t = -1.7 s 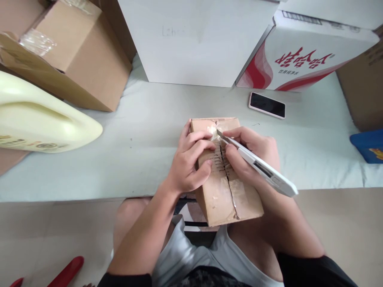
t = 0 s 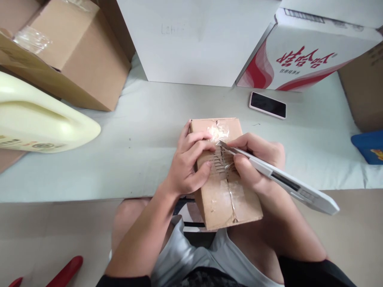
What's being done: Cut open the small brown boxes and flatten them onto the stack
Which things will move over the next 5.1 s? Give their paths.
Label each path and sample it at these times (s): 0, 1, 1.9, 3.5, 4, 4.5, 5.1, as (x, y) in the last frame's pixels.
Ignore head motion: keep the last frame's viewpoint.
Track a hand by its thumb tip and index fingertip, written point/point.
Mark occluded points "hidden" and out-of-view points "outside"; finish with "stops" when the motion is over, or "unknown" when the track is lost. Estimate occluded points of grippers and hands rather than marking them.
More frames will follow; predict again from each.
small brown cardboard box: (226, 175) (225, 173) (199, 165) (206, 116) (207, 124) (178, 127) (178, 131)
white utility knife: (280, 179) (322, 170) (279, 155) (261, 154) (283, 156) (260, 151) (249, 148)
left hand: (208, 163)/(215, 153) (205, 163)/(211, 155) (173, 152)/(188, 133) unknown
right hand: (236, 157)/(229, 155) (286, 148)/(271, 145) (274, 133)/(263, 139) (243, 137)/(246, 134) (261, 135)/(254, 138) (235, 132)/(238, 135) (228, 135)/(240, 136)

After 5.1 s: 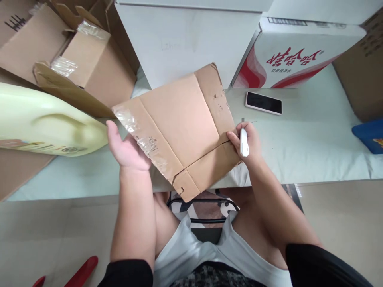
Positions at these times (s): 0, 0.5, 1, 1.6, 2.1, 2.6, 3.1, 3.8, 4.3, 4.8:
small brown cardboard box: (180, 132) (178, 112) (215, 111) outside (328, 79) stops
small brown cardboard box: (90, 70) (90, 70) (90, 70) (90, 70) (90, 70) (90, 70) (42, 70) (135, 126) (167, 131) (172, 136)
white utility knife: (244, 143) (271, 135) (299, 150) outside outside (301, 112) (76, 72) (202, 122) (255, 183) (233, 174)
right hand: (224, 132)/(236, 132) (252, 120)/(249, 123) (271, 134)/(265, 141) outside unknown

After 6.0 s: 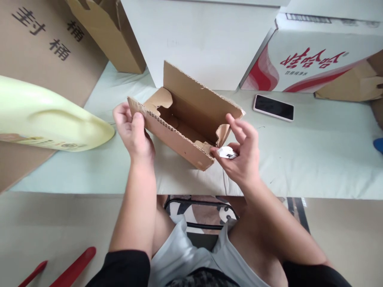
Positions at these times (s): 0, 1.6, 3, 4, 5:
small brown cardboard box: (184, 121) (178, 130) (181, 116) (209, 171) (214, 188)
white utility knife: (226, 152) (244, 139) (267, 140) (235, 148) (292, 167)
left hand: (138, 117)/(130, 108) (140, 120)/(145, 110) unknown
right hand: (209, 149)/(221, 124) (225, 141)/(219, 131) (230, 148)/(231, 147) (222, 153)/(224, 160) (251, 145)/(237, 149)

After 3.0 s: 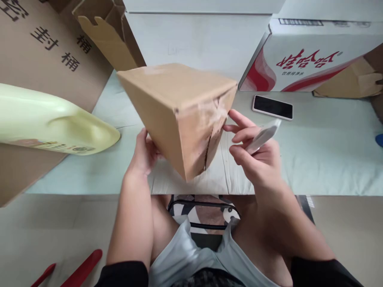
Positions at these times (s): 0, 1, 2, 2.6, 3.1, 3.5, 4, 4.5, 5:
small brown cardboard box: (183, 118) (213, 170) (215, 186) stops
white utility knife: (262, 138) (234, 147) (284, 160) (261, 177) (239, 179) (237, 178) (241, 182) (248, 186) (256, 193)
right hand: (228, 146)/(230, 145) (222, 152)/(224, 158) (247, 142)/(235, 147) (215, 153)/(217, 156) (214, 157)/(214, 156) (212, 156)/(212, 154) (215, 160)/(215, 157) (217, 162)/(217, 163) (219, 165)/(219, 168)

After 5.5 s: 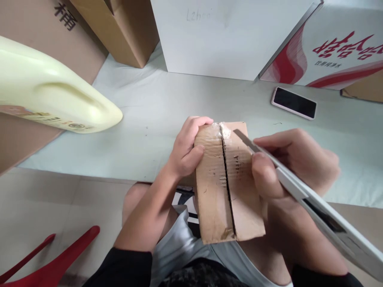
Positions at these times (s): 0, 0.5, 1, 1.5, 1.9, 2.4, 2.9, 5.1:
small brown cardboard box: (229, 183) (228, 184) (228, 184) (228, 184) (228, 184) (227, 184) (228, 184) (189, 74)
white utility knife: (311, 206) (264, 181) (266, 180) (262, 175) (268, 180) (263, 175) (268, 175) hidden
right hand: (249, 153)/(250, 157) (232, 151)/(235, 150) (234, 148)/(232, 148) (231, 147)/(229, 145) (237, 146)/(235, 147) (233, 146)/(230, 145) (233, 142)/(239, 131) (245, 133)/(235, 130)

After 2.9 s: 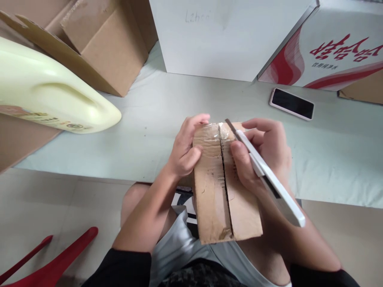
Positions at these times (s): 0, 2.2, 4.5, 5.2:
small brown cardboard box: (226, 184) (188, 75) (210, 100) (217, 107)
right hand: (232, 142)/(237, 132) (243, 134)/(234, 131) (246, 125)/(248, 120) (281, 115)/(263, 129)

